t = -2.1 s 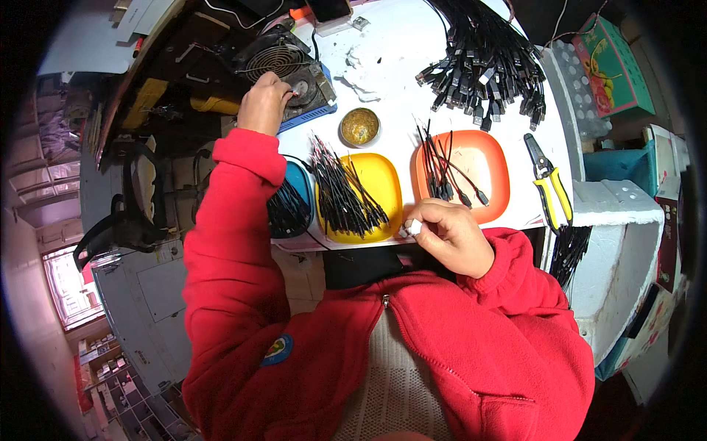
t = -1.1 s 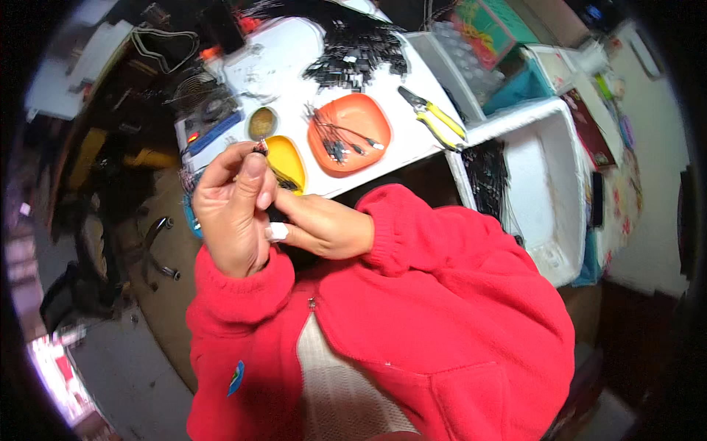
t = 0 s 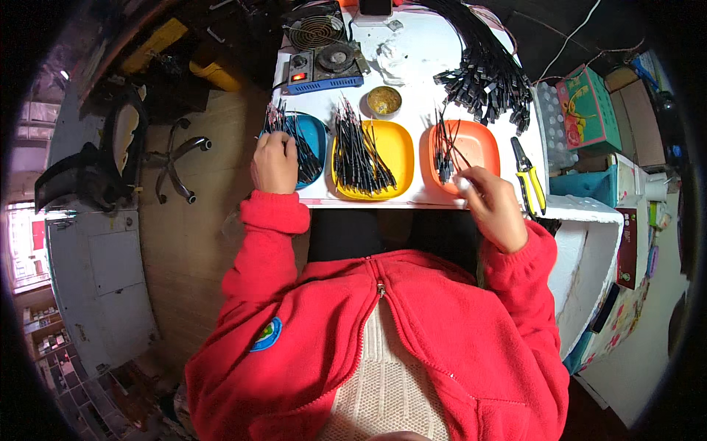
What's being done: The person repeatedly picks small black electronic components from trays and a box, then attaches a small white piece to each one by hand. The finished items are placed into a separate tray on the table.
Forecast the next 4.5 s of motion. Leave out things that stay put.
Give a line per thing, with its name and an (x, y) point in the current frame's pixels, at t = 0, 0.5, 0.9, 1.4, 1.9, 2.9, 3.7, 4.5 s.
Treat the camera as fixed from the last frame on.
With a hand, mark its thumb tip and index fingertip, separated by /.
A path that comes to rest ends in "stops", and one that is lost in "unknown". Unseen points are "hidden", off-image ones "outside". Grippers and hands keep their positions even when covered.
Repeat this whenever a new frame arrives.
short black connector cable: hidden (285, 129) (264, 127) (342, 195) (387, 211) (401, 237) (414, 222) (403, 187)
short black connector cable: (377, 157) (372, 150) (373, 151) (370, 213) (408, 208) (417, 231) hidden hidden
short black cable with silver plug: (460, 154) (460, 154) (460, 154) (460, 154) (460, 154) (460, 154) (460, 154) (447, 185)
left hand: (291, 139)/(286, 143) (292, 128)/(287, 129) (268, 118)/(264, 115) (341, 155)/(348, 153) (395, 183)/(402, 178) (400, 210)/(412, 211) (411, 227)/(416, 213) (410, 156)/(415, 153)
right hand: (463, 185)/(462, 178) (377, 140)/(383, 144) (374, 135)/(380, 133) (378, 181)/(385, 179) (415, 193)/(416, 188) (433, 211)/(421, 197) (424, 205)/(409, 192) (449, 173)/(451, 174)

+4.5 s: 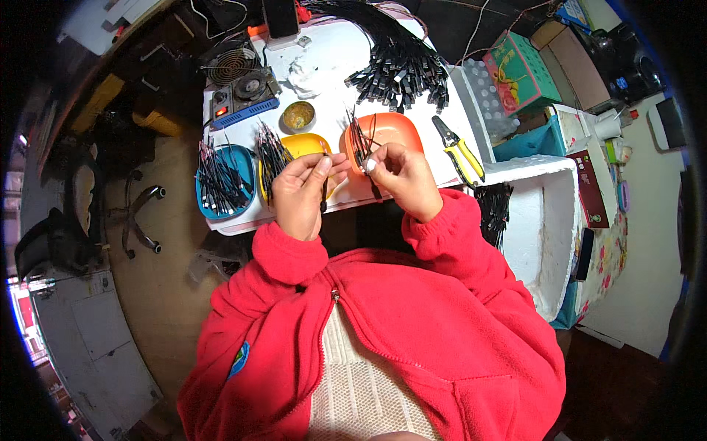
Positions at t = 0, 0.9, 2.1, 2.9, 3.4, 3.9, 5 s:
short black connector cable: (325, 190) (349, 197) (332, 191) (327, 191) hidden hidden hidden
short black cable with silver plug: (371, 179) (359, 188) hidden hidden hidden hidden hidden
long black USB cable: hidden hidden (386, 30) (397, 31) (318, 225) (306, 215) (330, 234)
left hand: (324, 160)/(330, 156) (350, 189)/(356, 180) (332, 193)/(341, 191) (325, 162)/(338, 159) (294, 138)/(307, 131) (325, 244)/(336, 237) (309, 216)/(324, 215)
right hand: (371, 166)/(373, 167) (369, 172)/(364, 169) (389, 51)/(395, 51) (401, 45)/(408, 45) (331, 238)/(336, 228) (311, 190)/(298, 176) (356, 236)/(365, 226)

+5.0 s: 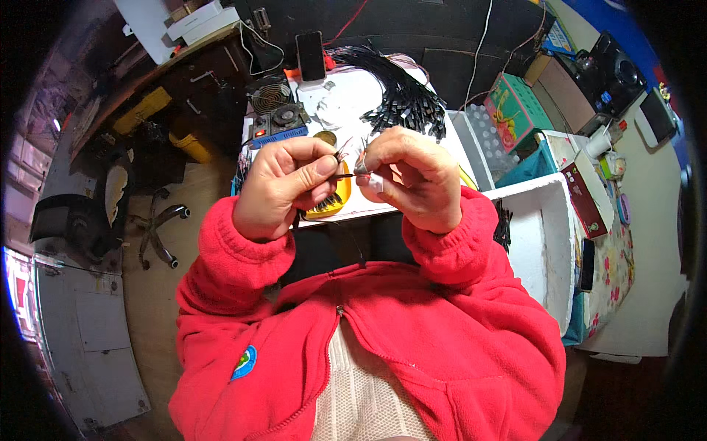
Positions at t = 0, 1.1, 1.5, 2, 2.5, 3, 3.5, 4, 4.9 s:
long black USB cable: (344, 175) (350, 186) (357, 197) (355, 198) (351, 195) (340, 216) (353, 221) (360, 212) (358, 223)
left hand: (331, 162)/(341, 166) (342, 188)/(354, 189) (352, 201)/(361, 198) (352, 201)/(362, 195) (347, 201)/(357, 197) (339, 219)/(347, 223) (348, 225)/(353, 232) (351, 226)/(357, 215) (351, 229)/(355, 222)
right hand: (361, 180)/(366, 165) (369, 183)/(362, 178) (373, 185)/(357, 175) (363, 187)/(347, 180) (364, 178)/(360, 176) (393, 165)/(389, 173) (369, 222)/(365, 208) (374, 214)/(373, 213) (374, 226)/(374, 218)

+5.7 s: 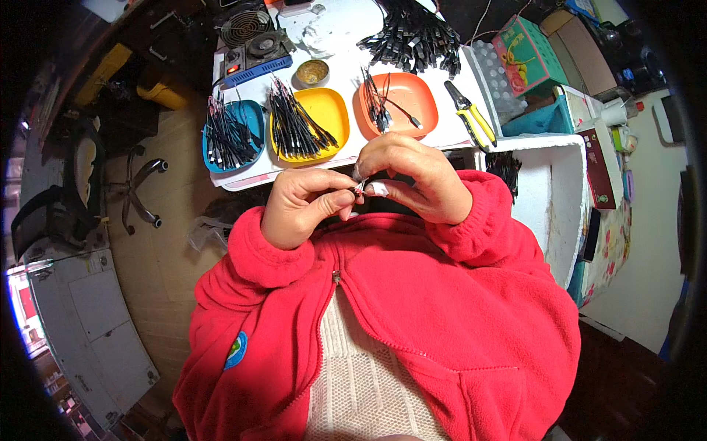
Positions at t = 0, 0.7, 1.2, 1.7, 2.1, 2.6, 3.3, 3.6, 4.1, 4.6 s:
long black USB cable: (357, 191) (344, 212) (365, 190) (362, 190) (361, 201) (359, 191) (286, 139) (280, 168) (274, 172) (281, 158)
left hand: (349, 196)/(357, 195) (334, 201)/(351, 191) (358, 193)/(359, 184) (357, 194)/(360, 188) (346, 199)/(361, 193) (347, 200)/(357, 182) (300, 94)/(298, 85) (306, 80)/(305, 77) (301, 82)/(301, 81) (297, 66)/(298, 60)
right hand: (372, 188)/(372, 171) (393, 190)/(392, 163) (377, 175)/(370, 187) (378, 190)/(380, 181) (380, 196)/(381, 184) (374, 187)/(369, 178) (381, 135)/(369, 137) (374, 143)/(367, 154) (369, 149)/(364, 153) (371, 149)/(368, 157)

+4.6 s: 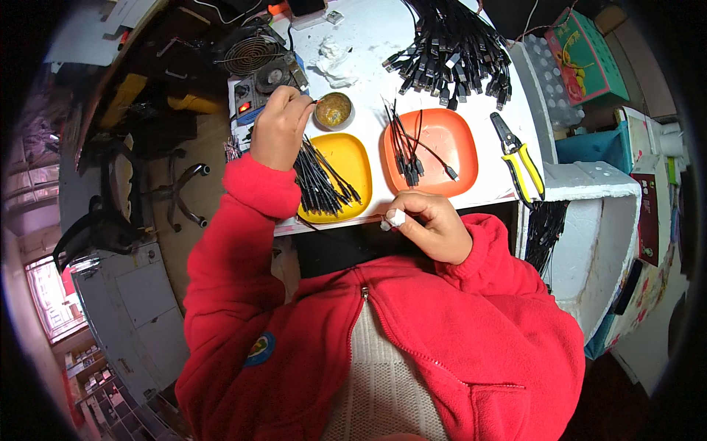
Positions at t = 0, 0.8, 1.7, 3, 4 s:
long black USB cable: (300, 219) (298, 217) (296, 212) (319, 220) (547, 243)
left hand: (309, 108)/(309, 100) (324, 114)/(325, 112) (264, 87)/(263, 82) (285, 150)/(282, 137) (326, 219)/(332, 208)
right hand: (393, 218)/(391, 225) (396, 219)/(389, 220) (393, 220)/(390, 222) (357, 227)/(353, 197) (560, 222)/(566, 223)

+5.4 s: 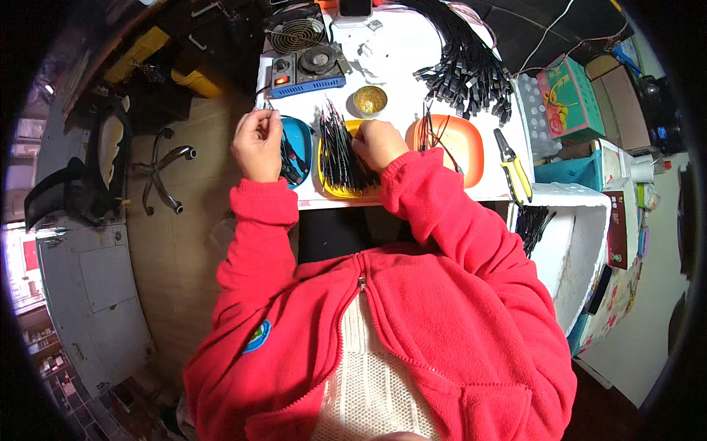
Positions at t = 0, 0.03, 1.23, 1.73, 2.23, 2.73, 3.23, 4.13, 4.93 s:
short black connector cable: (268, 119) (265, 121) (377, 227) (385, 237) (386, 239) (390, 237) (393, 202) (388, 198) (389, 195)
short black connector cable: (358, 154) (358, 154) (395, 212) (399, 214) (400, 217) (403, 219) hidden hidden (400, 201)
short black cable with silver plug: (446, 150) (446, 150) (446, 150) (446, 150) (446, 150) (446, 150) (446, 150) (437, 136) (428, 183)
left hand: (277, 114)/(273, 116) (272, 114)/(269, 115) (389, 195)/(395, 186) (386, 200)/(391, 196) (389, 206)/(397, 204) (389, 209)/(401, 206) (391, 200)/(399, 186) (391, 174)/(397, 171) (394, 163)/(401, 156)
right hand: (355, 142)/(361, 140) (356, 141)/(362, 140) (410, 193)/(407, 185) (416, 194)/(408, 190) (418, 200)/(410, 191) (416, 201)/(405, 195) (415, 185)/(405, 184) (441, 125)/(443, 130) (440, 158)/(439, 158)

